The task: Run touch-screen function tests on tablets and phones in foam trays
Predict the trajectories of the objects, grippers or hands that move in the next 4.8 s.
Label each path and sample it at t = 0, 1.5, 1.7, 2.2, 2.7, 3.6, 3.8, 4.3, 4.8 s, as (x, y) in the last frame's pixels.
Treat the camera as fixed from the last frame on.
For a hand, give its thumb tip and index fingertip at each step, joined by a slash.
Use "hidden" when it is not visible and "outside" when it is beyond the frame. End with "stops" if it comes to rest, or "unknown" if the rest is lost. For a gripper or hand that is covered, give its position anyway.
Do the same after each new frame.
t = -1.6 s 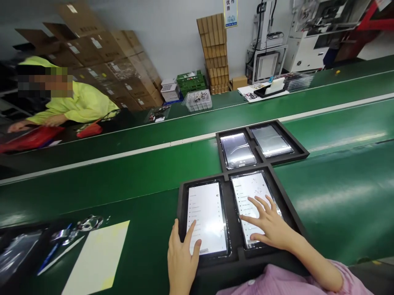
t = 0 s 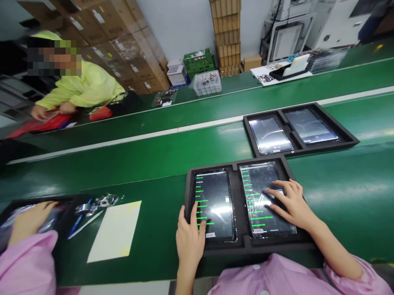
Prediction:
left hand: (201, 218)/(195, 204) (219, 182)/(222, 175) (224, 186)/(221, 188) (215, 177)/(218, 177) (216, 172)/(212, 173) (219, 173)/(209, 172) (218, 171)/(210, 173) (220, 176)/(211, 173) (219, 181)/(215, 172)
right hand: (271, 202)/(265, 192) (268, 170)/(265, 167) (268, 170)/(266, 168) (271, 168)/(265, 168) (270, 159)/(273, 164) (259, 158)/(270, 160) (259, 161)/(270, 161) (261, 159)/(272, 163) (268, 164)/(271, 162)

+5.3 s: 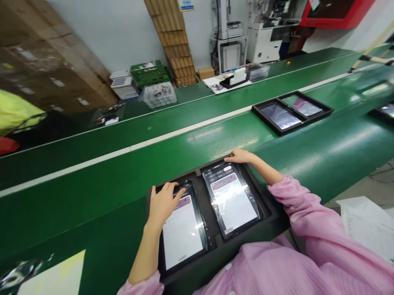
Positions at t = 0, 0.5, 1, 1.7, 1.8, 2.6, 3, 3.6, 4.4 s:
left hand: (182, 188)/(179, 186) (187, 200)/(178, 184) (176, 186)/(178, 186) (189, 215)/(186, 182) (189, 215)/(186, 182) (187, 197)/(182, 182) (198, 197)/(194, 183) (196, 197)/(198, 194) (193, 193)/(198, 192)
right hand: (224, 160)/(233, 164) (223, 174)/(231, 166) (236, 167)/(237, 169) (234, 189)/(232, 193) (236, 182)/(232, 182) (240, 185)/(236, 192) (246, 172)/(243, 175) (248, 175)/(243, 174) (249, 176)/(242, 172)

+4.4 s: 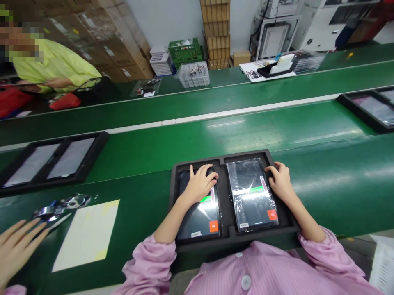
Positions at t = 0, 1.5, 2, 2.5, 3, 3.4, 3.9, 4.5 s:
left hand: (213, 179)/(217, 179) (184, 198)/(193, 168) (204, 196)/(207, 166) (199, 191)/(197, 167) (178, 228)/(167, 206) (200, 191)/(203, 177) (214, 179)/(215, 172) (217, 181)/(218, 173)
right hand: (272, 178)/(265, 172) (255, 197)/(247, 190) (262, 186)/(254, 190) (266, 187)/(257, 189) (252, 228)/(245, 217) (248, 235)/(244, 222) (271, 172)/(264, 167) (270, 171)/(264, 165)

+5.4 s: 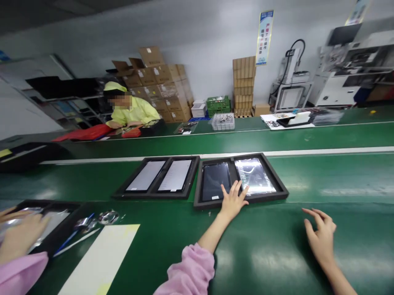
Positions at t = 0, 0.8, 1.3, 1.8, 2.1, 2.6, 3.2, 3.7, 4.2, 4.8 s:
black foam tray with two tablets: (236, 179) (358, 190) stops
black foam tray with two tablets: (161, 177) (170, 179) (202, 196) (240, 248) (244, 254) stops
left hand: (248, 203)/(249, 188) (195, 192)/(191, 190) (228, 213)/(217, 219) (207, 267)/(206, 254) (192, 263)/(189, 244) (199, 270)/(189, 238) (194, 267)/(189, 239) (196, 260)/(193, 238) (200, 260)/(195, 238) (234, 221)/(233, 213)
right hand: (306, 218)/(303, 210) (304, 219)/(298, 211) (268, 225)/(260, 219) (314, 278)/(303, 240) (288, 256)/(281, 235) (297, 260)/(283, 254) (276, 262)/(265, 261) (280, 250)/(270, 246) (270, 259)/(266, 246) (273, 217)/(270, 212)

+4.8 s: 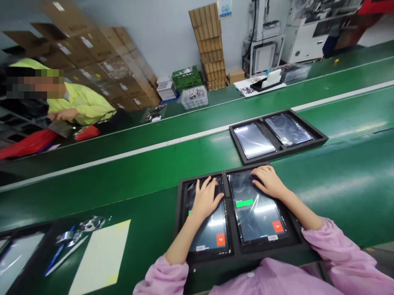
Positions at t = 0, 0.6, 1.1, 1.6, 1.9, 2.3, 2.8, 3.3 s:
left hand: (220, 190)/(218, 184) (214, 193)/(215, 191) (206, 185)/(210, 181) (209, 182)/(206, 183) (210, 184)/(203, 182) (213, 185)/(205, 183) (211, 184)/(206, 182) (208, 207)/(209, 182)
right hand: (252, 177)/(249, 175) (257, 179)/(258, 183) (262, 170)/(258, 173) (253, 168)/(262, 173) (246, 171)/(261, 172) (246, 170)/(262, 173) (253, 174)/(261, 170) (261, 190)/(258, 171)

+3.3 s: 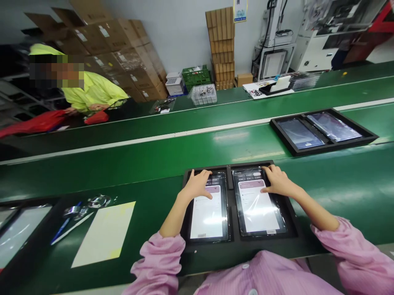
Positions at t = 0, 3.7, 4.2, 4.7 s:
left hand: (210, 198)/(213, 175) (219, 181)/(215, 175) (226, 187)/(215, 174) (225, 185)/(215, 175)

